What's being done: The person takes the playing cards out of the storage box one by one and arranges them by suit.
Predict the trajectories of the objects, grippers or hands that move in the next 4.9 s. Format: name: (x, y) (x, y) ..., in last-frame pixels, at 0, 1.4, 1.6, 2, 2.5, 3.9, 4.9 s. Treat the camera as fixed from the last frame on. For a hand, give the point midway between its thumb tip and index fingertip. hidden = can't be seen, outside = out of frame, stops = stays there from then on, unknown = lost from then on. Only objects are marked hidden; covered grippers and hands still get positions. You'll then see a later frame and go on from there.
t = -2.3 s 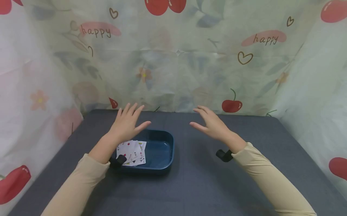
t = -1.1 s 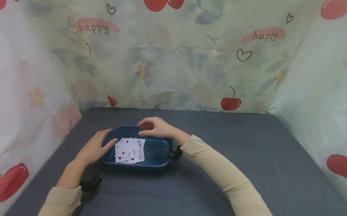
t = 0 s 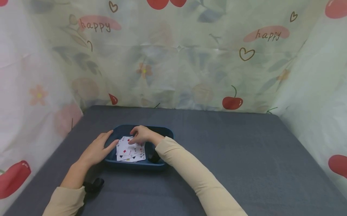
two of diamonds card: (126, 146) (124, 149) (128, 145) (139, 137) (160, 125) (188, 126) (187, 128)
right hand: (131, 137) (131, 140) (133, 134) (140, 125) (162, 116) (191, 120) (188, 119)

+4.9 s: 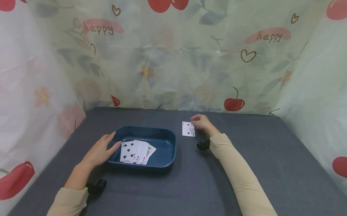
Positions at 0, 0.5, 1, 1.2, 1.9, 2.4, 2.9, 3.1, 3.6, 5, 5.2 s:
five of spades card: (128, 151) (128, 151) (128, 151) (128, 151) (128, 151) (129, 150) (129, 153) (129, 154) (128, 152) (163, 128) (170, 125)
right hand: (190, 120) (171, 117) (149, 123) (142, 126) (132, 138) (131, 141) (132, 145) (133, 146) (133, 145) (165, 122) (172, 120)

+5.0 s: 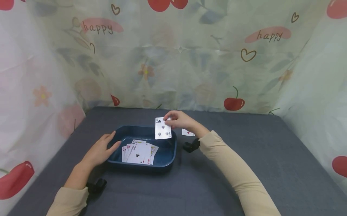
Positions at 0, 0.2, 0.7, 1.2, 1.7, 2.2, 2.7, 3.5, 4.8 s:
five of spades card: (163, 128) (170, 125) (190, 124) (204, 125) (205, 127) (204, 128) stops
right hand: (165, 121) (172, 119) (193, 119) (206, 121) (207, 123) (206, 123) (206, 124) (199, 122) (141, 134)

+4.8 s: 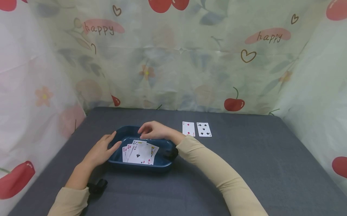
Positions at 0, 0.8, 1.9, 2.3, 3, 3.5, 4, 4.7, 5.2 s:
ace of clubs card: (138, 155) (138, 155) (136, 152) (141, 140) (162, 130) (179, 128) (198, 125) (219, 128) (221, 128)
right hand: (142, 135) (141, 146) (141, 144) (142, 128) (163, 122) (179, 122) (198, 119) (220, 122) (221, 123)

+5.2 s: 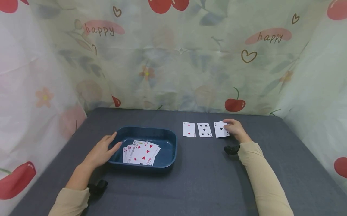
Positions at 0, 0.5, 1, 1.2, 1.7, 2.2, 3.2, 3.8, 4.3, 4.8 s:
right hand: (222, 124) (222, 124) (219, 123) (206, 120) (171, 122) (149, 130) (146, 144) (145, 147) (145, 149) (143, 146)

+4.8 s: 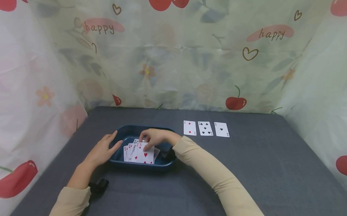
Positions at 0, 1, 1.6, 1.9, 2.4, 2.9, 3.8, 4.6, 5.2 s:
three of hearts card: (146, 154) (165, 130) (189, 126) (203, 125) (230, 123) (238, 126) stops
right hand: (143, 145) (164, 123) (188, 120) (202, 119) (227, 119) (236, 123) (238, 125) (212, 118) (167, 122)

